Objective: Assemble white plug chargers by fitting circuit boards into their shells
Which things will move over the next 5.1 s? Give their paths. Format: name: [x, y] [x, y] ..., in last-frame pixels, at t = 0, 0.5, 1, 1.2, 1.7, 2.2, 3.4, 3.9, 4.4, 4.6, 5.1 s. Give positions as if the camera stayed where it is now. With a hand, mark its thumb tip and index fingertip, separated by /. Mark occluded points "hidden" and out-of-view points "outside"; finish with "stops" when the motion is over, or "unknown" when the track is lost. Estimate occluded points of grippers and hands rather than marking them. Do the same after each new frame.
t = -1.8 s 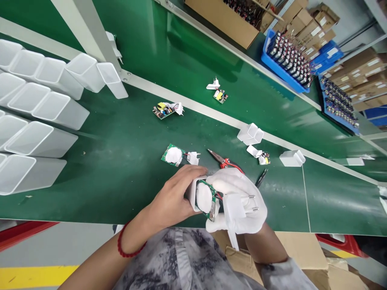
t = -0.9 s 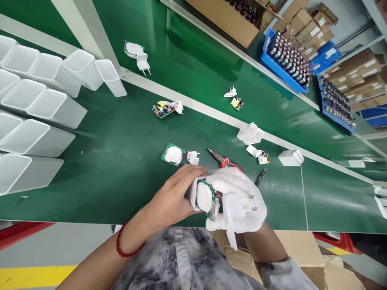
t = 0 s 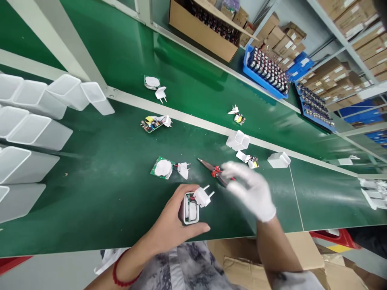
white charger shell: [190, 209] [181, 219] [184, 211] [184, 209] [171, 209] [175, 205] [180, 208] [180, 207] [181, 207] [180, 208] [197, 221]
circuit board with plug cap: [192, 209] [184, 214] [185, 206] [187, 205] [173, 207] [177, 203] [182, 208] hidden hidden hidden hidden
circuit board with plug cap: [239, 119] [217, 127] [202, 133] [204, 136] stops
circuit board with plug cap: [152, 82] [152, 82] [152, 82] [152, 82] [180, 99] [171, 144] stops
red-handled pliers: [216, 171] [216, 171] [216, 171] [216, 171] [216, 171] [216, 171] hidden hidden [276, 250] [221, 177] [211, 177]
left hand: [204, 218]/[199, 188] [185, 217]/[190, 192] [187, 210]/[192, 189] [187, 214]/[194, 195] [180, 224]/[175, 187] [182, 215]/[176, 190] [174, 206]/[179, 205] [173, 208]/[182, 201] [172, 206]/[180, 201] [170, 207]/[179, 202] [186, 218]/[203, 203]

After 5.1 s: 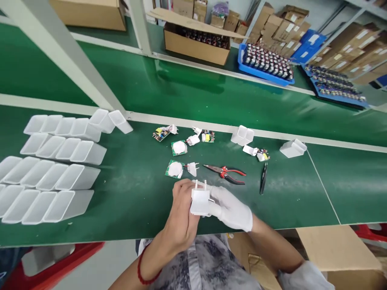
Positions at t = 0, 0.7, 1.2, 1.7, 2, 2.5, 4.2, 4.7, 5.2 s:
white charger shell: [203, 206] [229, 185] [224, 168] [208, 103] [225, 109] [285, 131] stops
circuit board with plug cap: [161, 133] [161, 133] [161, 133] [161, 133] [161, 133] [154, 128] [165, 212] hidden hidden
white charger shell: [88, 152] [88, 152] [88, 152] [88, 152] [88, 152] [89, 160] [159, 205] [184, 198] [187, 197]
left hand: [195, 206]/[206, 191] [236, 184]/[228, 160] [189, 191]/[193, 181] [99, 196]/[100, 186] [85, 173]/[76, 165] [86, 168]/[93, 168] [158, 215]/[152, 188] [184, 206]/[184, 179] [186, 204]/[188, 178]
right hand: [200, 209]/[189, 201] [234, 186]/[227, 170] [229, 157]/[214, 155] [213, 99]/[216, 97] [198, 106]/[200, 89] [158, 129]/[153, 127] [176, 191]/[164, 178] unknown

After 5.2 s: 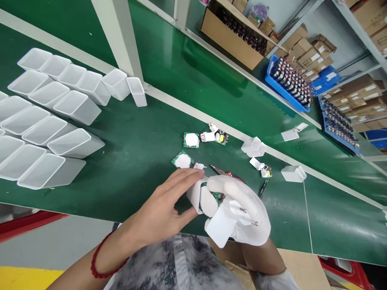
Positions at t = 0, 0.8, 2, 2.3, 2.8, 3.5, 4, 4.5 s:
red-handled pliers: [227, 174] [227, 174] [227, 174] [227, 174] [227, 174] [232, 180] [257, 242] [240, 253]
circuit board with plug cap: hidden [201, 209] [205, 203] [209, 207] hidden hidden hidden hidden
white charger shell: [196, 196] [193, 205] [204, 208] [210, 212] [202, 229] [199, 211] stops
left hand: [194, 202]/[206, 176] [192, 212]/[205, 185] [202, 220]/[211, 189] [202, 223]/[211, 192] [194, 217]/[203, 194] [194, 199]/[199, 191] [191, 211]/[199, 198] [190, 212]/[199, 201]

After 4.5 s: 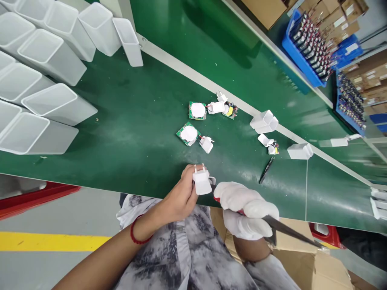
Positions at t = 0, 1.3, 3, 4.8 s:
red-handled pliers: [263, 217] [236, 156] stops
white charger shell: [207, 184] [232, 192] hidden hidden
white charger shell: [128, 42] [128, 42] [128, 42] [159, 138]
left hand: [198, 183]/[207, 173] [214, 193]/[222, 177] [181, 128]/[187, 114] [167, 158]/[155, 127]
right hand: [288, 240]/[260, 225] [225, 186]/[201, 174] unknown

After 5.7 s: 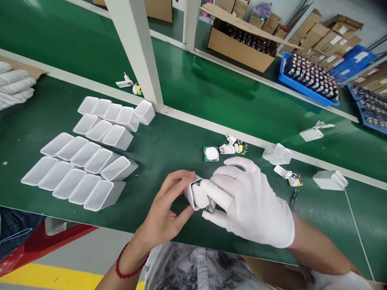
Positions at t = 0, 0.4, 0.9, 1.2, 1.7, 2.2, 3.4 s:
white charger shell: [193, 194] [199, 192] [201, 192] [202, 195] [203, 198] [206, 199] [210, 219]
left hand: [193, 203]/[197, 178] [196, 202]/[200, 177] [199, 201]/[203, 178] [206, 203]/[202, 180] [200, 200]/[206, 178] [201, 199]/[207, 182] [198, 203]/[202, 183]
right hand: [205, 205]/[207, 191] [209, 199]/[213, 193] [200, 210]/[200, 182] [217, 214]/[210, 173] [208, 213]/[195, 185] [205, 209]/[193, 196] [207, 210]/[192, 191]

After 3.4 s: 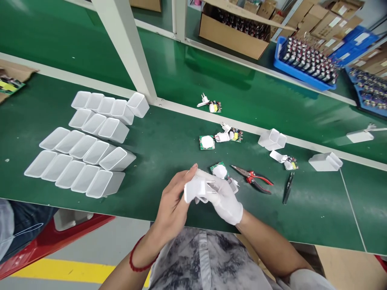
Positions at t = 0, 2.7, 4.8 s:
white charger shell: [200, 192] [316, 121] [316, 121]
circuit board with plug cap: [215, 106] [239, 133] [191, 183]
white charger shell: [117, 159] [162, 182] [187, 182]
left hand: [192, 185]/[195, 167] [169, 193]/[161, 173] [199, 189]/[193, 166]
right hand: [200, 190]/[187, 176] [249, 130]/[236, 125] [198, 201]/[194, 158]

